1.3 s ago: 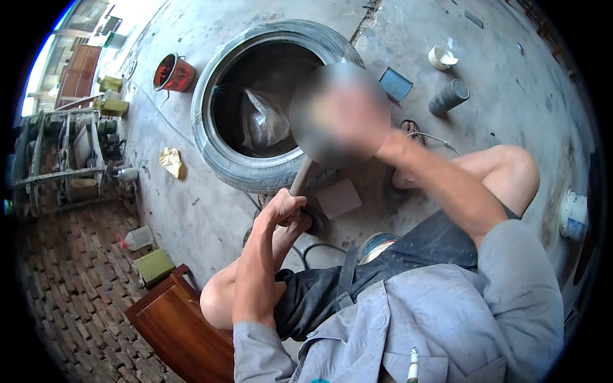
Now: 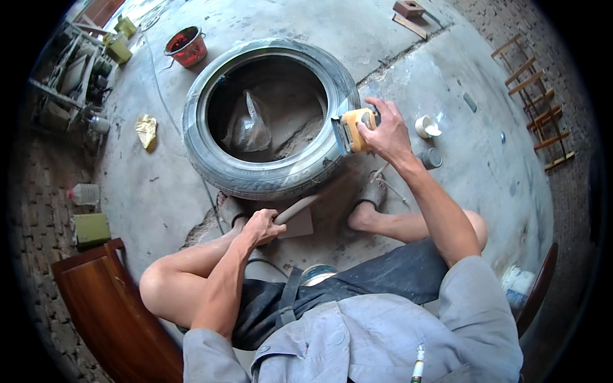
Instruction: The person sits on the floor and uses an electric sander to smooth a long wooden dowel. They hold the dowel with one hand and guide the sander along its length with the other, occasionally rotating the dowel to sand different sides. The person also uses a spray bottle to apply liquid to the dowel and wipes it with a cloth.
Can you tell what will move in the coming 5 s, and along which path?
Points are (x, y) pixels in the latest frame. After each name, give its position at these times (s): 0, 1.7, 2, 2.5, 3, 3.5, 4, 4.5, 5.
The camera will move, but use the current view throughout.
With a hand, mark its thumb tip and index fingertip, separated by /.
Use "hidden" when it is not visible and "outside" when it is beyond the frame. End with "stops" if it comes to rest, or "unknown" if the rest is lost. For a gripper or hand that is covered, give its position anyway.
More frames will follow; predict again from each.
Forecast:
long wooden dowel: (293, 210) (275, 206) (298, 173) (304, 175) (298, 164) (295, 174) (303, 180) (299, 185) (283, 207)
yellow electric sander: (355, 130) (289, 185) (383, 150) (406, 146) (406, 156) (349, 153) (330, 133) (315, 155) (294, 187)
left hand: (282, 228)/(274, 225) (281, 214)/(266, 212) (301, 193)/(303, 171) (297, 183)/(300, 170) (296, 178)/(282, 175) (290, 199)/(280, 202) (295, 210)/(281, 209) (291, 214)/(279, 213) (290, 217)/(277, 214)
right hand: (362, 123)/(369, 99) (291, 186)/(292, 168) (387, 160)/(392, 133) (411, 154)/(422, 126) (413, 160)/(424, 134) (356, 149)/(358, 123) (331, 125)/(331, 103) (316, 153)/(315, 127) (299, 180)/(297, 156)

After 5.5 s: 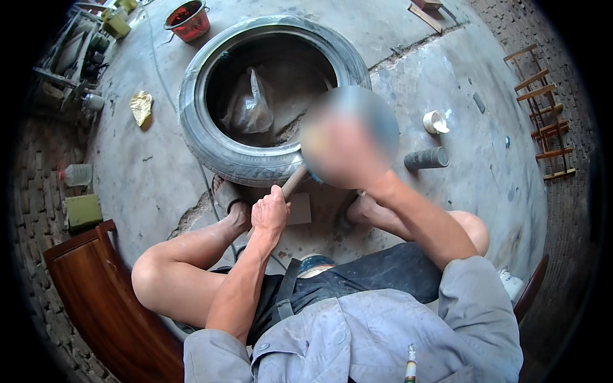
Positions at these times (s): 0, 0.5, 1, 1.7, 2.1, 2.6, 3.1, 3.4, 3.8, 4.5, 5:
long wooden dowel: (297, 177) (293, 181) (293, 192) (287, 195) (284, 197) (286, 192) (287, 195) (288, 197) (289, 198) (286, 194) (290, 189)
yellow electric sander: (324, 148) (342, 114) (342, 113) (343, 112) (302, 147) (300, 176) (313, 143) (337, 115) (300, 177) (300, 172) (305, 166)
right hand: (319, 150)/(317, 139) (345, 118)/(343, 105) (340, 116)/(336, 97) (343, 108)/(344, 92) (317, 156)/(314, 136) (304, 167)/(304, 149) (324, 155)/(321, 136) (342, 121)/(339, 113) (306, 169)/(306, 146) (308, 170)/(306, 151) (309, 161)/(307, 132)

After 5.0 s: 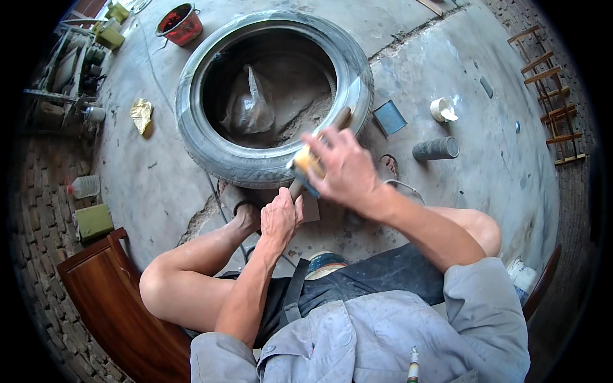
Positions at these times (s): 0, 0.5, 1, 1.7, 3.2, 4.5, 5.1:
long wooden dowel: (296, 188) (308, 169) (312, 161) hidden (293, 193) (294, 186) (293, 184)
yellow electric sander: (307, 167) (333, 125) (348, 104) (346, 106) (296, 181) (304, 165) (304, 166)
right hand: (312, 160)/(308, 130) (332, 123)/(331, 92) (344, 104)/(342, 78) (344, 105)/(345, 78) (300, 167)/(296, 141) (310, 156)/(307, 128) (312, 157)/(310, 139)

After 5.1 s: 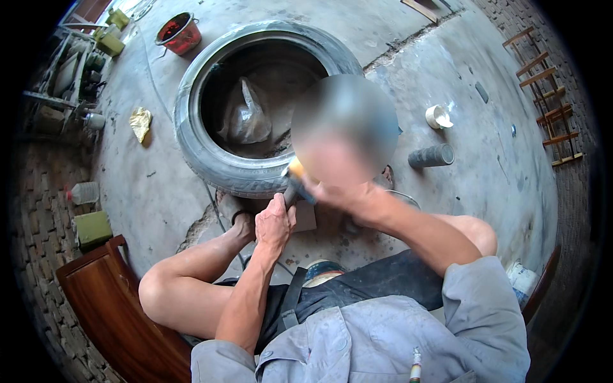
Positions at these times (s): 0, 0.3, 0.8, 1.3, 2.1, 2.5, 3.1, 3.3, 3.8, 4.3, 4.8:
long wooden dowel: (290, 193) (299, 179) (300, 178) (301, 182) (307, 170) (304, 175) (303, 178) (305, 174) (309, 168) (302, 178) (292, 196)
yellow electric sander: (300, 175) (341, 115) (344, 106) (324, 132) (347, 110) (324, 134) (320, 141) (342, 111) (341, 114) (316, 149) (303, 175)
right hand: (307, 167)/(306, 149) (340, 123)/(336, 113) (348, 114)/(346, 97) (328, 136)/(322, 121) (342, 110)/(343, 85) (325, 139)/(325, 126) (324, 138)/(321, 123) (342, 111)/(343, 107) (344, 121)/(338, 98) (321, 141)/(321, 124) (307, 169)/(305, 144)

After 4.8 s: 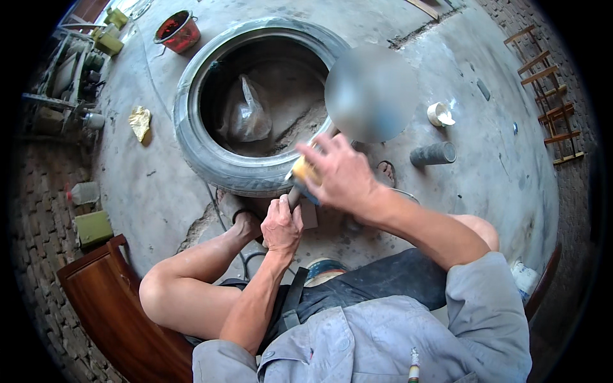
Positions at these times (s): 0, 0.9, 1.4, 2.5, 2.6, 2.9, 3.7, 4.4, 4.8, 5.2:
long wooden dowel: (294, 194) (303, 175) (300, 167) (284, 158) (279, 157) (241, 117) (284, 168) (306, 168) (276, 166) (303, 148)
yellow electric sander: (306, 173) (339, 105) (348, 95) (385, 147) (381, 147) (371, 145) hidden hidden hidden (421, 177)
left hand: (297, 207)/(288, 197) (295, 201)/(287, 190) (293, 200)/(284, 188) (293, 191)/(286, 200) (287, 190)/(280, 198) (216, 174)/(203, 171) (255, 182)/(247, 173) (284, 204)/(266, 206) (243, 159)/(238, 159) (262, 177)/(252, 178)
right hand: (310, 167)/(308, 142) (338, 111)/(339, 89) (331, 107)/(333, 98) (379, 137)/(398, 124) (375, 137)/(395, 125) (364, 140)/(381, 130) (360, 172)/(364, 162) (365, 143)/(368, 139) (345, 206)/(355, 196) (371, 122)/(370, 117)

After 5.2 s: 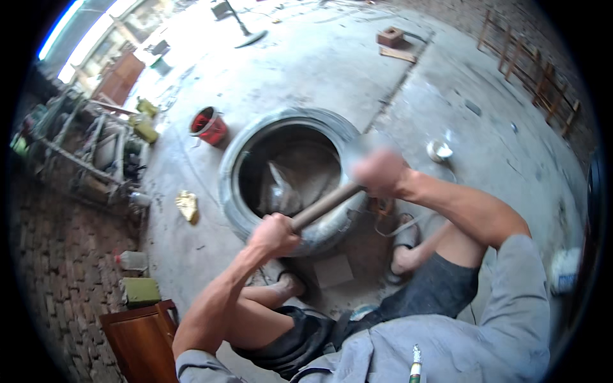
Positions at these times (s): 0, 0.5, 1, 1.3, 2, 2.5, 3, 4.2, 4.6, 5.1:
long wooden dowel: (322, 207) (305, 221) (303, 223) (305, 226) (324, 203) (263, 194) (285, 226) (337, 233) (333, 230) (350, 231)
blue sandpaper sheet with pale back: (399, 174) (399, 174) (399, 174) (399, 174) (399, 174) (399, 174) (399, 174) (398, 172) (398, 151) (401, 188)
left hand: (296, 234)/(288, 236) (275, 207)/(268, 215) (282, 213)/(274, 219) (280, 223)/(276, 223) (297, 228)/(288, 229) (271, 222)/(261, 232) (289, 249)/(282, 252) (341, 253)/(343, 269) (339, 250)/(339, 265) (360, 259)/(350, 270)
right hand: (367, 177)/(365, 173) (366, 240)/(373, 235) (356, 237)/(364, 231) (362, 232)/(367, 225) (369, 178)/(359, 172) (401, 203)/(403, 193) (375, 203)/(391, 185) (389, 193)/(388, 192) (395, 158)/(395, 160) (399, 171)/(383, 179)

